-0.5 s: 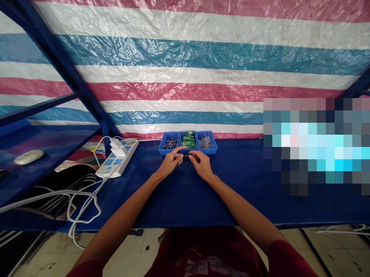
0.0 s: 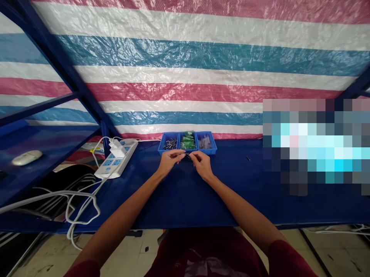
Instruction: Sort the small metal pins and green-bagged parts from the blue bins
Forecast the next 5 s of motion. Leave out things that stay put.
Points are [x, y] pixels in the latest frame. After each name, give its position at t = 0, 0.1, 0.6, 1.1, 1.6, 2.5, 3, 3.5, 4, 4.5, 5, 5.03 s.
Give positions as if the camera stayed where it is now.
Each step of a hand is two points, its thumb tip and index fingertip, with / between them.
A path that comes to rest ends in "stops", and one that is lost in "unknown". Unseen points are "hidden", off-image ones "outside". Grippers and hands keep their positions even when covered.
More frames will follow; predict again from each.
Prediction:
small metal pin: [187, 154] [187, 154] [170, 143] hidden hidden hidden hidden hidden hidden hidden hidden hidden
small metal pin: hidden hidden hidden hidden hidden [196, 154] [186, 155] [188, 156] [185, 157] [187, 157] [187, 151] [188, 151]
left hand: [185, 155]/[185, 152] [185, 155]/[185, 154] [169, 146]/[170, 142] [176, 150]/[178, 144] [186, 161]/[189, 161] [186, 158]/[187, 159] [183, 155]/[183, 157] [185, 156]/[184, 158] [184, 154]/[180, 162] [186, 156]/[186, 155] [182, 151]/[185, 152] [183, 152]/[186, 153]
right hand: [191, 154]/[189, 157] [189, 155]/[187, 158] [193, 152]/[190, 158] [199, 161]/[196, 159] [198, 162]/[196, 162] [196, 150]/[195, 152] [189, 156]/[190, 156] [192, 153]/[191, 160] [187, 159]/[186, 160] [190, 155]/[188, 161] [193, 152]/[190, 160] [194, 152]/[190, 160]

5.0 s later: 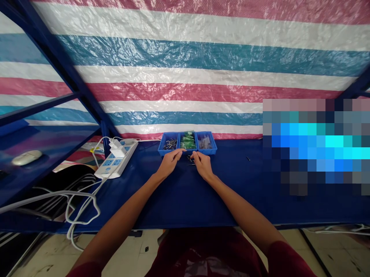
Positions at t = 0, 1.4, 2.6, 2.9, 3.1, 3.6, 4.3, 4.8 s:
small metal pin: [188, 152] [187, 155] [187, 156] [176, 149] [170, 144] hidden hidden hidden
small metal pin: hidden hidden hidden hidden hidden [198, 161] [186, 157] [188, 156]
left hand: [183, 153]/[186, 153] [184, 153]/[184, 157] [185, 155]/[185, 155] [178, 148]/[177, 156] [170, 143]/[173, 147] [180, 150]/[182, 153] [184, 157]/[184, 161] [186, 156]/[185, 160]
right hand: [194, 152]/[191, 160] [189, 156]/[189, 159] [190, 156]/[189, 159] [195, 152]/[191, 158] [199, 150]/[195, 156] [202, 164]/[199, 164] [190, 158]/[188, 159] [191, 156]/[190, 158]

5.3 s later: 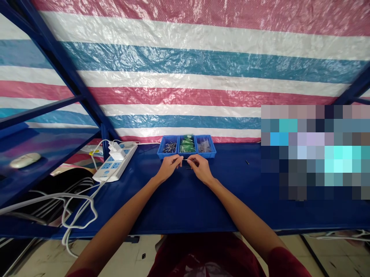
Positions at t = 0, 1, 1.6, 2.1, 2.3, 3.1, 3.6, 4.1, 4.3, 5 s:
small metal pin: [185, 159] [186, 158] [184, 161] [185, 159] [186, 159] [189, 158] [184, 162] [185, 160] [185, 159] [178, 148]
left hand: [183, 157]/[181, 167] [183, 158]/[184, 155] [183, 157]/[184, 155] [184, 157]/[181, 166] [184, 158]/[184, 161] [186, 161]/[187, 159] [184, 158]/[186, 154] [184, 158]/[182, 165] [184, 158]/[182, 165] [179, 148]/[180, 148]

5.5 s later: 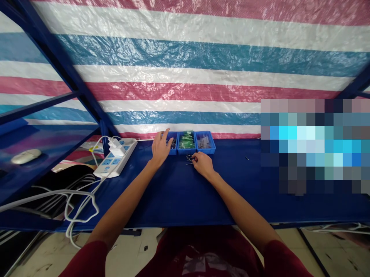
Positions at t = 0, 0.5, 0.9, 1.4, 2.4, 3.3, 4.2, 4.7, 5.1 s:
small metal pin: hidden [191, 161] [189, 158] [187, 156] [187, 150] [185, 153] stops
left hand: [172, 138]/[170, 130] [183, 154]/[185, 154] [186, 158]/[187, 160] [185, 155]/[185, 159] [185, 151]/[186, 154] [184, 153]/[182, 153] [183, 152]/[184, 148] [183, 153]/[183, 150] [183, 152]/[181, 158]
right hand: [193, 160]/[192, 159] [193, 163]/[191, 164] [192, 159]/[189, 160] [189, 156]/[188, 157] [190, 152]/[188, 152] [188, 154]/[186, 155] stops

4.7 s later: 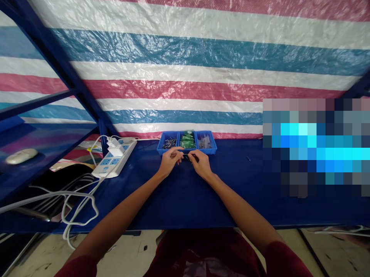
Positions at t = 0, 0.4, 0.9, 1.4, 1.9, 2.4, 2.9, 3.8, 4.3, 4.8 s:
small metal pin: [186, 155] [186, 155] [187, 154] [187, 152] [186, 152] [174, 144] hidden hidden hidden hidden
left hand: [184, 153]/[184, 150] [183, 152]/[182, 158] [185, 154]/[185, 153] [184, 154]/[185, 153] [182, 151]/[182, 149] [175, 145]/[177, 143] [182, 154]/[185, 154] [180, 155]/[182, 156] [179, 158]/[181, 157] [185, 157]/[185, 158]
right hand: [189, 154]/[187, 157] [189, 155]/[187, 156] [189, 154]/[187, 158] [190, 153]/[188, 151] [192, 152]/[189, 156] [196, 159]/[194, 158] [197, 160]/[195, 161] [197, 156]/[195, 158] stops

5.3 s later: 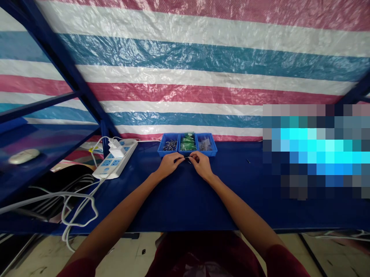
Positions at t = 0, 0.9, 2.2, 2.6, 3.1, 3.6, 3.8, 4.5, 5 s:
small metal pin: [187, 157] [186, 157] [187, 154] [185, 157] [187, 156] [185, 155] [183, 152] [173, 144] hidden
left hand: [185, 158]/[185, 160] [183, 157]/[183, 158] [183, 155]/[185, 155] [184, 157]/[186, 152] [184, 157]/[184, 154] [185, 157]/[183, 155] [182, 153]/[182, 152] [172, 148]/[174, 144] [182, 159]/[183, 160]

